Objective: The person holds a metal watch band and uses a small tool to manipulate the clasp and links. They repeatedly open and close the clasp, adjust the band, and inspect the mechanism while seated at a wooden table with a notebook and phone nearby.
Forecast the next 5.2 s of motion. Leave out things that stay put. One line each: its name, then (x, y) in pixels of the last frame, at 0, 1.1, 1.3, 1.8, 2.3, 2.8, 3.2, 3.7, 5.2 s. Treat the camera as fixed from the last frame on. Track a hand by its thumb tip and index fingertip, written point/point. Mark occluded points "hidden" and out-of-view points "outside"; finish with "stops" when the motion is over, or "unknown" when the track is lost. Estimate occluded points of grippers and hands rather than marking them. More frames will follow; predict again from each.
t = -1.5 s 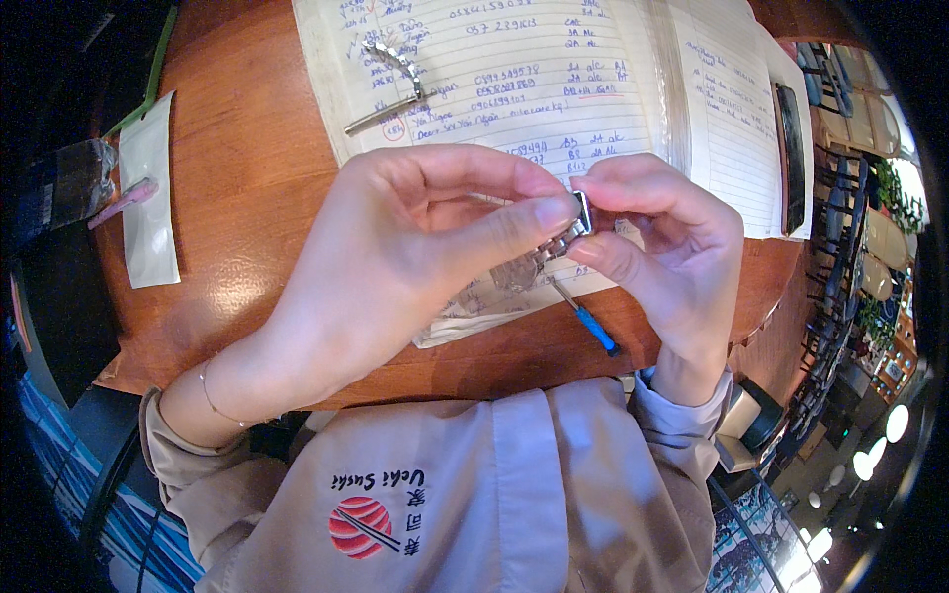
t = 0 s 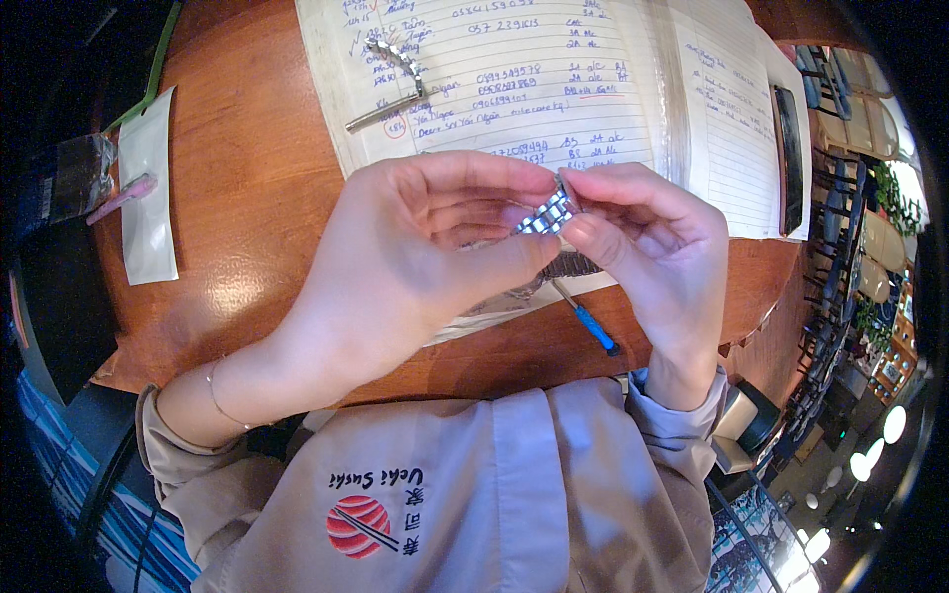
silver metal-band wristwatch: (543, 225) (541, 205) (519, 201) (505, 203) (505, 199) (502, 197) (503, 195) (498, 200) (542, 231)
left hand: (545, 251)/(544, 186) (531, 232)/(508, 113) (512, 224)/(483, 103) (493, 220)/(458, 99) (491, 224)/(456, 106) (493, 227)/(457, 102) (494, 222)/(463, 112) (482, 220)/(432, 100) (483, 256)/(480, 155)
right hand: (567, 230)/(569, 177) (554, 214)/(566, 168) (543, 208)/(551, 161) (530, 201)/(527, 160) (525, 208)/(524, 161) (524, 205)/(529, 163) (522, 206)/(526, 169) (514, 205)/(525, 172) (522, 277)/(557, 214)

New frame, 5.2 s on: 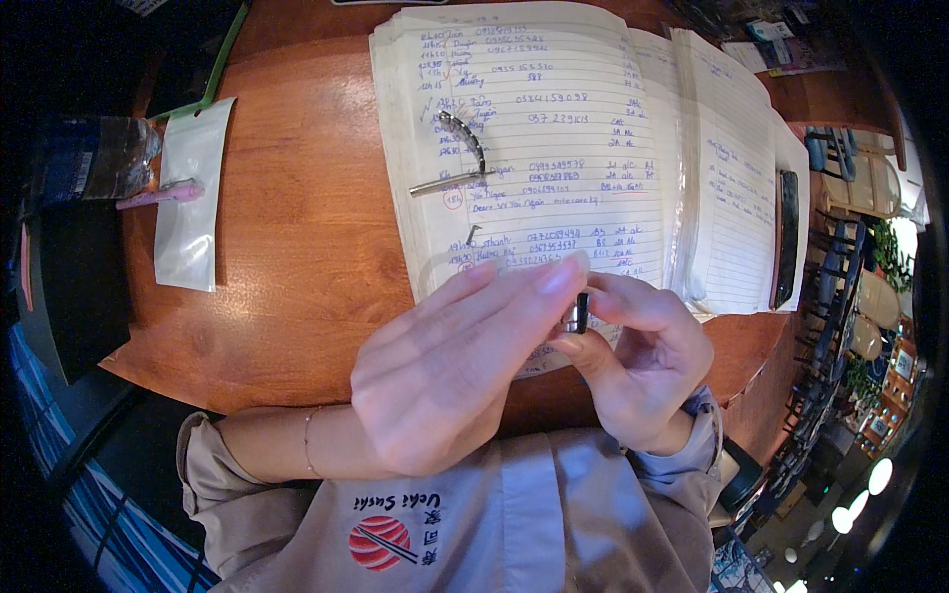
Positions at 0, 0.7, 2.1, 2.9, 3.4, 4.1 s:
silver metal-band wristwatch: (574, 314) (576, 322) (579, 338) (585, 350) stops
left hand: (523, 328)/(545, 258) (530, 343)/(574, 303) (555, 367)/(585, 311) (521, 344)/(569, 298) (531, 349)/(587, 309) (527, 355)/(572, 307)
right hand: (548, 345)/(586, 300) (558, 350)/(598, 304) (565, 355)/(602, 301) (565, 357)/(597, 302) (576, 361)/(603, 308) (574, 360)/(595, 315)

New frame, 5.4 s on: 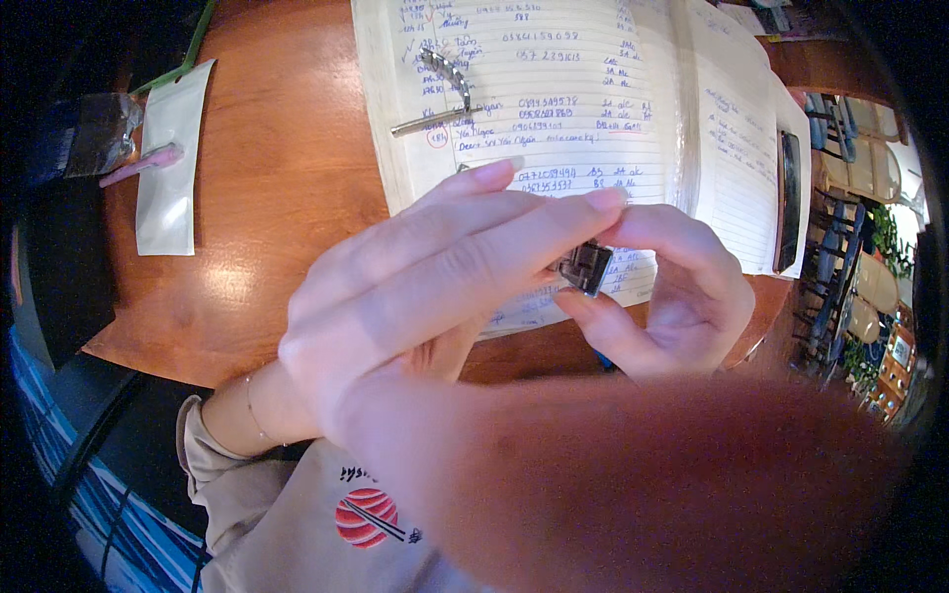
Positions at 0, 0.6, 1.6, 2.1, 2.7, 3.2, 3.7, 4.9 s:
silver metal-band wristwatch: (584, 267) hidden (572, 244) (577, 242) (570, 245) (563, 252) (591, 303) (573, 326)
left hand: (516, 268)/(574, 210) (500, 283)/(538, 213) (543, 261)/(570, 164) (526, 269)/(551, 208) (532, 275)/(547, 217) (538, 284)/(539, 224) (558, 333)/(547, 275) (549, 435)/(572, 462)
right hand: (569, 308)/(598, 230) (572, 293)/(602, 225) (565, 282)/(593, 205) (571, 278)/(593, 207) (568, 280)/(577, 210) (562, 276)/(567, 221) (562, 321)/(574, 263) (590, 461)/(622, 477)

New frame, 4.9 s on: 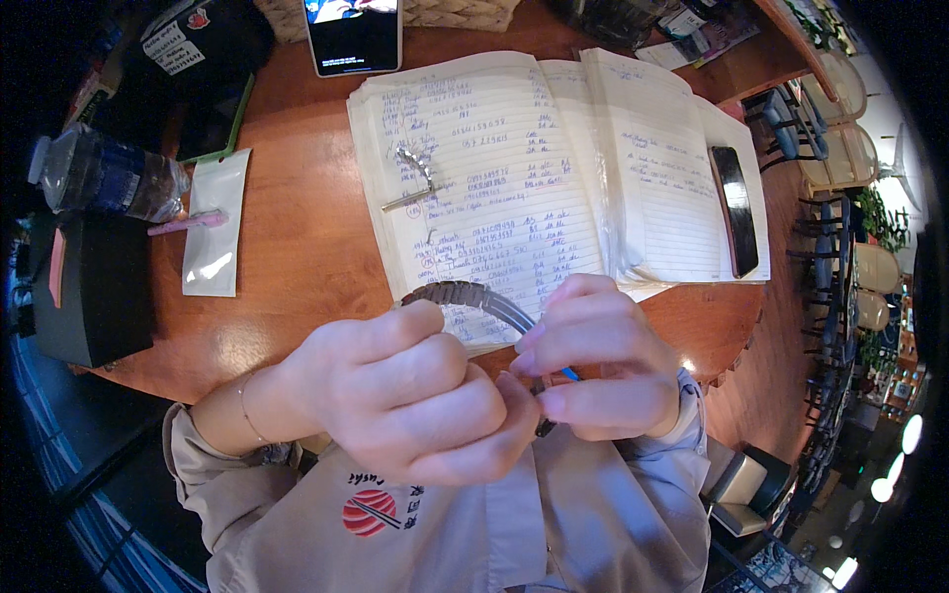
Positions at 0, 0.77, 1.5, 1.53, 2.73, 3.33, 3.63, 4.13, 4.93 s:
silver metal-band wristwatch: (486, 304) (484, 304) (479, 323) (480, 323) (480, 313) (479, 308) (481, 309) (478, 311) (491, 317)
left hand: (489, 390)/(503, 402) (479, 393)/(497, 412) (506, 405)/(499, 401) (506, 406)/(499, 400) (474, 403)/(491, 411) (501, 430)/(500, 410) (491, 414)/(504, 402) (489, 414)/(509, 393) (493, 419)/(511, 384)
right hand: (529, 415)/(537, 402) (532, 407)/(539, 397) (532, 427)/(549, 398) (532, 427)/(548, 396) (523, 423)/(540, 415) (523, 414)/(543, 414) (528, 410)/(545, 405) (544, 418)/(542, 394) (531, 402)/(546, 380)

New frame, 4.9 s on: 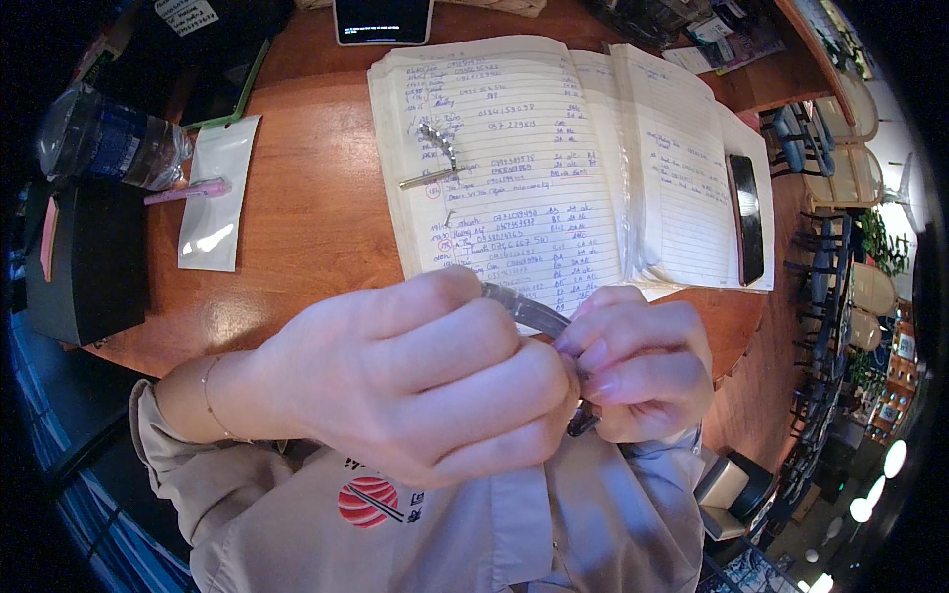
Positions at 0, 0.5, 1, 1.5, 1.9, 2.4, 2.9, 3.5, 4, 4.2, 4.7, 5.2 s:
silver metal-band wristwatch: (522, 310) (530, 316) (532, 319) (530, 315) (550, 301) (548, 273) (553, 269) (553, 261) (550, 269) stops
left hand: (513, 415)/(541, 381) (517, 417)/(547, 384) (528, 431)/(550, 386) (525, 422)/(556, 382) (535, 406)/(551, 362) (539, 406)/(564, 336) (539, 399)/(569, 355) (545, 389)/(570, 341) (547, 390)/(575, 342) (547, 391)/(582, 348) (550, 398)/(593, 352) (551, 404)/(585, 351)
right hand: (558, 400)/(582, 379) (561, 397)/(587, 384) (563, 401)/(588, 387) (559, 393)/(586, 380) (574, 383)/(593, 364) (574, 373)/(594, 346) (571, 368)/(589, 345) (583, 344)/(600, 330) (576, 356)/(602, 328) (577, 361)/(604, 331) unknown

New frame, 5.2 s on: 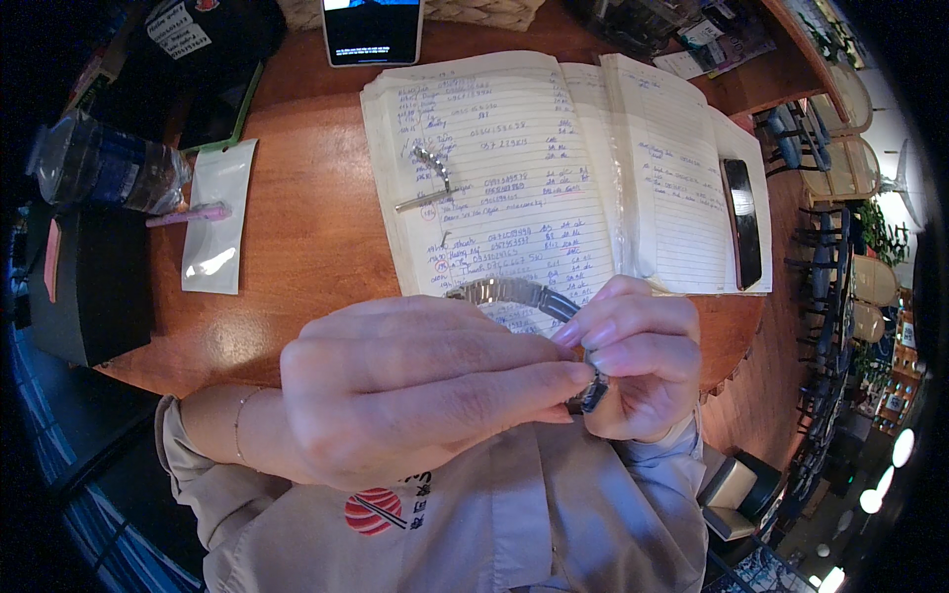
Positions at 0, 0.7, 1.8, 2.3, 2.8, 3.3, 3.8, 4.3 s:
silver metal-band wristwatch: (540, 296) (536, 291) (542, 289) (540, 289) (540, 288) (540, 282) (543, 279) (553, 278)
right hand: (565, 386)/(592, 356) (564, 379)/(593, 360) (567, 371)/(594, 355) (564, 371)/(595, 361) (563, 368)/(593, 363) (572, 376)/(594, 368) (590, 405)/(602, 388) (593, 404)/(610, 393)

